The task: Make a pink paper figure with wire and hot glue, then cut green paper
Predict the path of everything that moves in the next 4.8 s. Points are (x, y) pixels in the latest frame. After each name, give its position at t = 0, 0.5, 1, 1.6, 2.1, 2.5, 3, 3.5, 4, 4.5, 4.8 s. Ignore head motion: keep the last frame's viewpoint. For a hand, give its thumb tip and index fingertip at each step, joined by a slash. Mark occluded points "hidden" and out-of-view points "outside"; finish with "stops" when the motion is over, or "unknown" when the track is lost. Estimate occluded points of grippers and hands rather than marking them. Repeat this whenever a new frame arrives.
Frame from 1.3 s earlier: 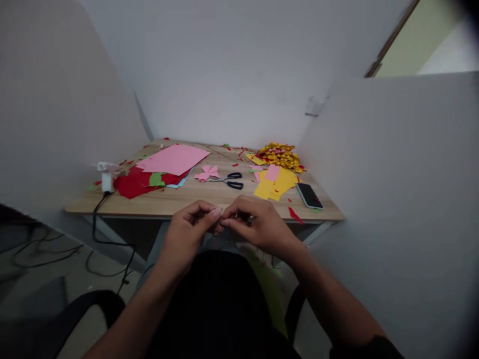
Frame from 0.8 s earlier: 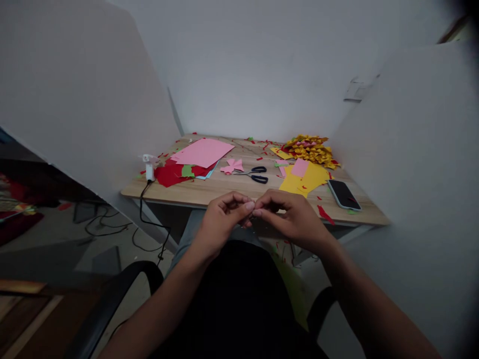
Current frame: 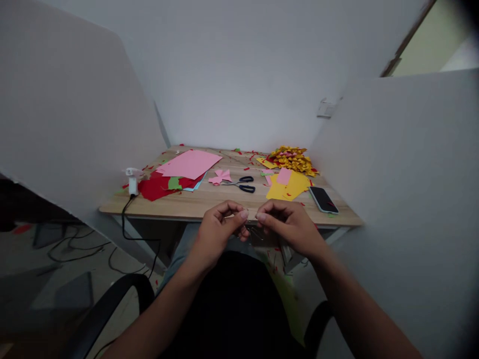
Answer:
bundle of thin wire stamens: (252, 218) (243, 233) (231, 227) (231, 222) (229, 220) (230, 219) (230, 213) (231, 217) (232, 216) stops
left hand: (254, 213)/(245, 215) (247, 220)/(241, 224) (230, 217)/(222, 222) (229, 216)/(227, 212) (231, 217)/(226, 223) (232, 216)/(230, 221) (226, 211)/(231, 212) (236, 217)/(228, 220) (239, 220)/(232, 222) (234, 221)/(228, 207) (229, 224)/(230, 215)
right hand: (256, 217)/(259, 224) (245, 230)/(245, 225) (235, 219)/(234, 213) (232, 219)/(236, 222) (229, 221)/(233, 226) (227, 223)/(235, 227) (230, 212)/(237, 218) (229, 216)/(237, 221) (229, 212)/(235, 217) (232, 210)/(240, 216) (232, 208)/(239, 216)

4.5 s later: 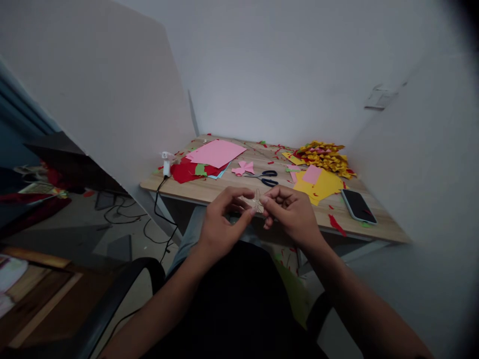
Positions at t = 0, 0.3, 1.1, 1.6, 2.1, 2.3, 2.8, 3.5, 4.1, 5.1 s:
bundle of thin wire stamens: (257, 202) (257, 201) (256, 206) (256, 206) (252, 208) (250, 208) (248, 210) (246, 201) stops
left hand: (257, 210)/(252, 195) (251, 212)/(254, 204) (251, 213)/(253, 210) (255, 205)/(249, 210) (257, 205)/(250, 211) (253, 205)/(245, 211) (251, 208)/(246, 212) (247, 199)/(241, 206) (247, 200)/(243, 208) (249, 204)/(245, 208)
right hand: (257, 198)/(263, 206) (257, 196)/(263, 206) (256, 198)/(261, 206) (258, 200)/(262, 208) (252, 209)/(259, 217) (250, 206)/(256, 217) (244, 212)/(254, 218) (250, 201)/(252, 207) (253, 207)/(250, 205) (250, 207)/(247, 204)

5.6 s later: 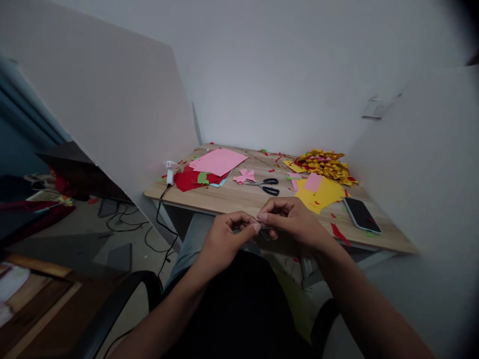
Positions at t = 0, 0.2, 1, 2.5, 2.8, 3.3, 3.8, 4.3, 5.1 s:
bundle of thin wire stamens: (259, 224) (259, 220) (257, 218) (253, 215) (254, 216) (266, 218) (243, 220) (236, 219) (236, 219)
left hand: (261, 227)/(259, 232) (259, 223)/(256, 229) (261, 221)/(256, 226) (256, 216)/(253, 218) (256, 216)/(250, 223) (262, 211)/(258, 205) (243, 213)/(238, 213) (235, 214)/(232, 210) (237, 213)/(233, 210)
right hand: (257, 219)/(261, 223) (257, 216)/(263, 222) (255, 215)/(264, 225) (251, 219)/(260, 220) (253, 219)/(260, 223) (268, 223)/(270, 227) (247, 224)/(248, 232) (240, 222)/(236, 231) (238, 223)/(238, 227)

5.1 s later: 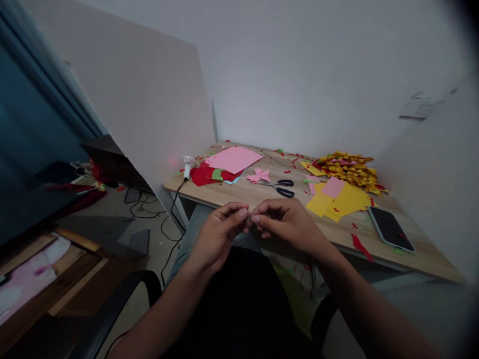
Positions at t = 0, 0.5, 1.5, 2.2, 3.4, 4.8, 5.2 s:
bundle of thin wire stamens: (249, 216) (247, 214) (251, 214) (249, 210) (259, 210) (256, 209) (255, 209)
left hand: (251, 211)/(247, 208) (247, 208)/(242, 205) (256, 217)/(249, 212) (245, 207)/(249, 203) (259, 215)/(257, 215) (262, 214)/(256, 215) (261, 214)/(252, 213)
right hand: (251, 221)/(250, 225) (250, 220)/(247, 222) (250, 215)/(249, 217) (252, 214)/(249, 207) (261, 210)/(265, 220) (256, 207)/(260, 218) (254, 207)/(259, 218)

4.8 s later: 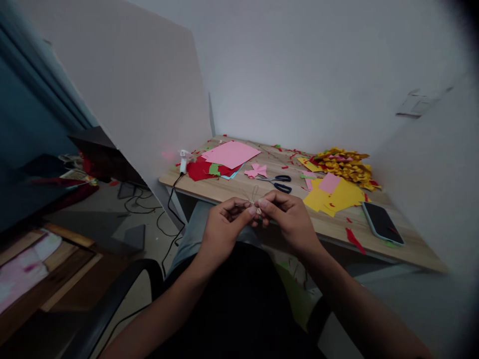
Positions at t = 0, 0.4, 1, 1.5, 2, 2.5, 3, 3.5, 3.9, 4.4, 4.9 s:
bundle of thin wire stamens: (255, 203) (254, 204) (253, 203) (253, 203) (239, 201) (235, 196) (234, 197) (252, 211) (252, 210) (251, 209) (252, 214)
black-handled scissors: (275, 182) (275, 182) (275, 182) (275, 182) (275, 182) (273, 182) (283, 179) (265, 199) (268, 195) (269, 194) (265, 201)
left hand: (262, 209)/(254, 210) (261, 209)/(250, 208) (259, 208)/(254, 208) (261, 212)/(255, 203) (249, 196)/(242, 198) (242, 196)/(238, 190) (242, 200)/(238, 185) (254, 209)/(243, 194) (252, 204)/(243, 195) (252, 207)/(249, 212) (257, 213)/(253, 218)
right hand: (256, 202)/(259, 213) (253, 202)/(258, 213) (255, 201)/(259, 213) (257, 202)/(260, 214) (280, 179)/(277, 177) (277, 183)/(277, 180) (285, 184)/(284, 175) (252, 214)/(262, 198) (253, 208)/(264, 193) (253, 210)/(265, 192) (252, 214)/(263, 194)

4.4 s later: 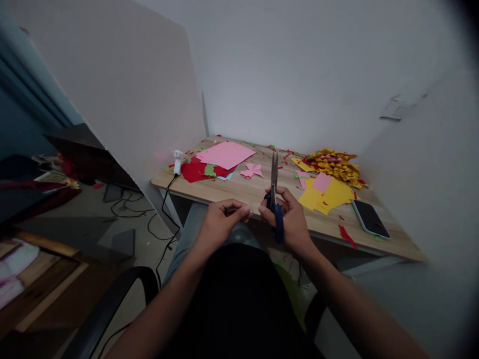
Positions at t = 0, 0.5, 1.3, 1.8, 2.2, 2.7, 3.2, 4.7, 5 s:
bundle of thin wire stamens: (252, 210) (254, 215) (244, 213) (241, 202) (242, 175) (252, 166) (258, 164) stops
black-handled scissors: (273, 195) (269, 202) (281, 222) (270, 199) (281, 179) (284, 176) stops
left hand: (254, 208)/(250, 213) (259, 214)/(255, 220) (244, 207)/(241, 214) (244, 194)/(240, 200) (245, 173)/(241, 174) (254, 159)/(252, 158) (257, 164)/(254, 167) stops
right hand: (255, 211)/(266, 193) (254, 216)/(264, 195) (287, 235)/(283, 214) (271, 207)/(273, 195) (280, 181)/(283, 178) (254, 162)/(253, 168) (260, 160)/(260, 167) stops

